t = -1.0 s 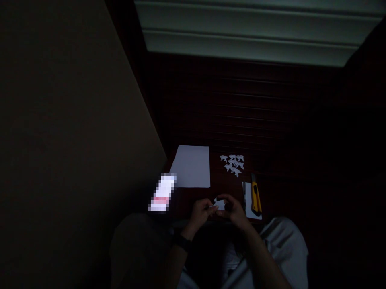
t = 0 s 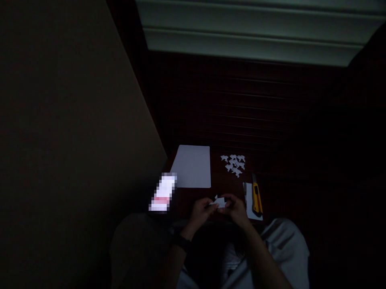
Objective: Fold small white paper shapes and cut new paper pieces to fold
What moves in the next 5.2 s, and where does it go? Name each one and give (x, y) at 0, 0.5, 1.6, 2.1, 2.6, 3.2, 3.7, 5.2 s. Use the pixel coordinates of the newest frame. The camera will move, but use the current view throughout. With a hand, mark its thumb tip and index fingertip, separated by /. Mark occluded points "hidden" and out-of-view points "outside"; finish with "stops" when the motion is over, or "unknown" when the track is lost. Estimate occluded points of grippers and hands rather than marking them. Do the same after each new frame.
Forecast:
left hand: (218, 205)/(216, 207) (221, 205)/(220, 205) (216, 201)/(217, 199) (217, 203)/(218, 201) (218, 202)/(216, 199) (218, 201)/(216, 198) (217, 200)/(217, 198) (219, 205)/(219, 203)
right hand: (220, 209)/(222, 198) (219, 206)/(221, 201) (224, 210)/(223, 203) (224, 214)/(221, 207) (222, 214)/(218, 206) (222, 203)/(221, 204) (223, 202)/(221, 203) (224, 202)/(223, 205)

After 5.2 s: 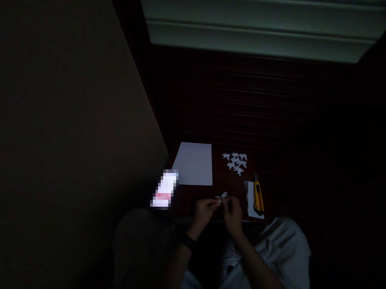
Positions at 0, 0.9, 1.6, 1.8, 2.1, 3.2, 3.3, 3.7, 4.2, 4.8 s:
left hand: (220, 203)/(220, 200) (217, 198)/(214, 194) (218, 199)/(215, 197) (218, 202)/(217, 197) (221, 207)/(217, 199) (218, 204)/(215, 200) (218, 204)/(215, 199) (218, 204)/(215, 200) (220, 201)/(215, 194) (220, 201)/(216, 196)

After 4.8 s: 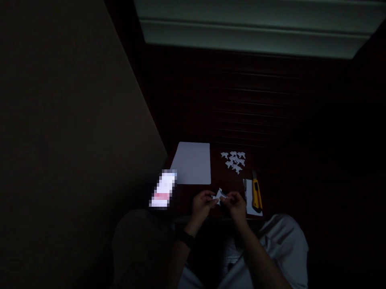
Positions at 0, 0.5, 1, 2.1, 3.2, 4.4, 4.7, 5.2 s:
right hand: (224, 198)/(228, 198) (223, 198)/(229, 194) (221, 201)/(225, 191) stops

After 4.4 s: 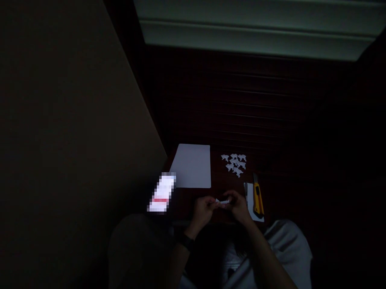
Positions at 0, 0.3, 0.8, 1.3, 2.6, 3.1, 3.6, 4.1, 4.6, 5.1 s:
left hand: (218, 204)/(218, 206) (218, 200)/(217, 202) (219, 202)/(217, 205) (222, 204)/(221, 205) (218, 201)/(220, 204) (217, 199)/(219, 201) (219, 203)/(217, 190) (216, 200)/(217, 193) (218, 205)/(219, 198) (217, 202)/(220, 200)
right hand: (222, 205)/(225, 195) (222, 202)/(224, 194) (221, 204)/(224, 196) (224, 204)/(227, 197) (221, 206)/(223, 194) (224, 207)/(222, 205) (223, 205)/(222, 198) (223, 206)/(221, 198) (223, 206)/(221, 199) (225, 202)/(224, 202)

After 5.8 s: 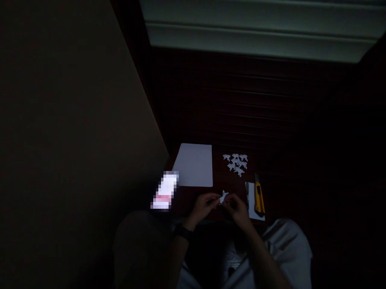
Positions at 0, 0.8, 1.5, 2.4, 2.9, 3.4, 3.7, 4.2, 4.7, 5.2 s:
right hand: (225, 203)/(226, 202) (226, 201)/(225, 201) (223, 202)/(222, 200) (223, 204)/(221, 203) (222, 204)/(219, 207) stops

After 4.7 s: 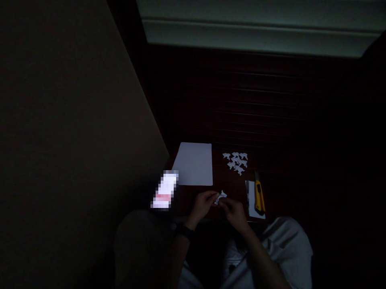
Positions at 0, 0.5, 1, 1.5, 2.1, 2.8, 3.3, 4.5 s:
left hand: (217, 195)/(219, 194) (218, 196)/(220, 194) (218, 196)/(220, 193) (218, 196)/(220, 193) (218, 196)/(220, 194) (219, 196)/(221, 195) (219, 198)/(221, 196) (221, 202)/(220, 196)

